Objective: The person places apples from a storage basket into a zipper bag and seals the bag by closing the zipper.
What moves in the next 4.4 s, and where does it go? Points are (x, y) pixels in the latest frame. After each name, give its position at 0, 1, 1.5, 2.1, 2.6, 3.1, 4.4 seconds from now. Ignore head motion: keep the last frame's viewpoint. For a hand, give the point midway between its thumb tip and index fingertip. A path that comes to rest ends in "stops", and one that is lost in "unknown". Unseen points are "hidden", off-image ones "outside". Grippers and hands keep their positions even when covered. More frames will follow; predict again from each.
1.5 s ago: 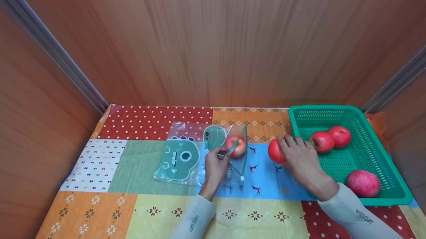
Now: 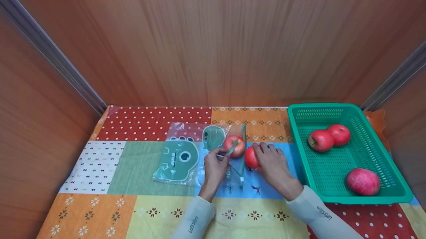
red apple: (234, 146) (231, 145) (228, 143) (226, 141) (224, 139) stops
red apple: (254, 157) (248, 156) (244, 155) (240, 156) (238, 156) stops
right hand: (252, 159) (244, 157) (240, 156) (235, 156) stops

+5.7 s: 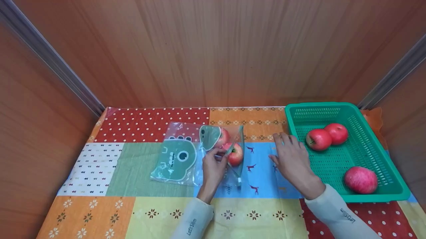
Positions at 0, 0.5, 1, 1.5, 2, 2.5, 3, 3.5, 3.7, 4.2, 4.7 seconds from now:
right hand: (270, 147) (289, 142) (304, 139) (310, 140) (311, 142) (313, 139) (313, 139) (313, 138) (312, 140) stops

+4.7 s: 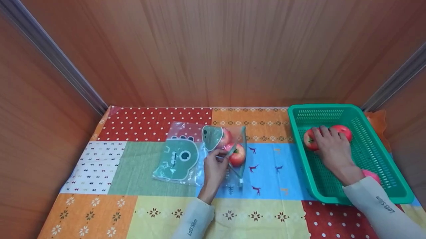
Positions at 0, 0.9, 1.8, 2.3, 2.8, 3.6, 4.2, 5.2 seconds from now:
red apple: (236, 155) (236, 155) (236, 155) (236, 155) (236, 155) (236, 155) (231, 154) (218, 153)
red apple: (314, 139) (303, 134) (278, 147) (270, 149) (260, 154) (254, 158) (250, 158) (241, 158)
right hand: (312, 142) (301, 139) (276, 150) (268, 153) (256, 158) (251, 159) (247, 159) (237, 158)

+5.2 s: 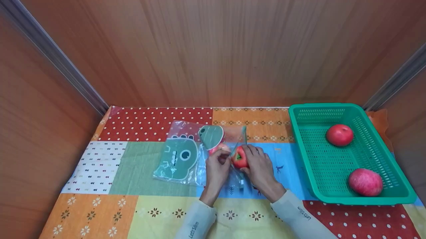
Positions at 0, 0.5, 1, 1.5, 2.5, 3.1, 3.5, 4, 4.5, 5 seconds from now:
red apple: (242, 157) (239, 155) (236, 150) (234, 147) stops
right hand: (238, 158) (235, 154) (236, 148) (235, 146) (235, 144) (243, 153) (248, 157) (262, 157) (287, 154) (313, 157)

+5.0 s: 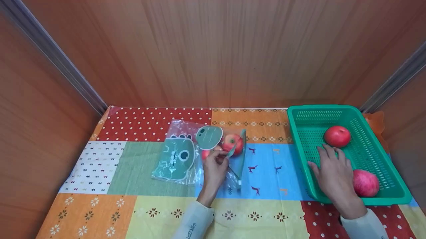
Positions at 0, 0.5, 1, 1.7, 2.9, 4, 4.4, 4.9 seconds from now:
large pinkish-red apple: (364, 183) (364, 183) (362, 182) (359, 181) (358, 177) (338, 162) (328, 160) (318, 156)
right hand: (311, 158) (328, 163) (344, 169) (352, 180) (354, 177) (333, 162) (322, 161) (312, 159)

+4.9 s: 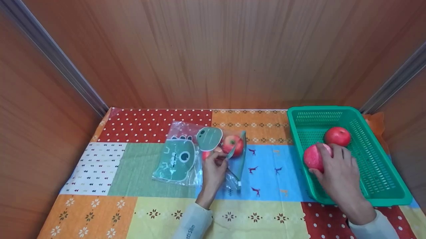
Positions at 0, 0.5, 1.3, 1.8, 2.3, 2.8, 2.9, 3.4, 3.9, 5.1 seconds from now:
large pinkish-red apple: (317, 157) (300, 158) (270, 164) (256, 164) (249, 163) (244, 161) (243, 161) (238, 161) (235, 162) (232, 160)
right hand: (312, 160) (293, 160) (264, 167) (250, 167) (243, 166) (239, 163) (238, 162) (232, 160) stops

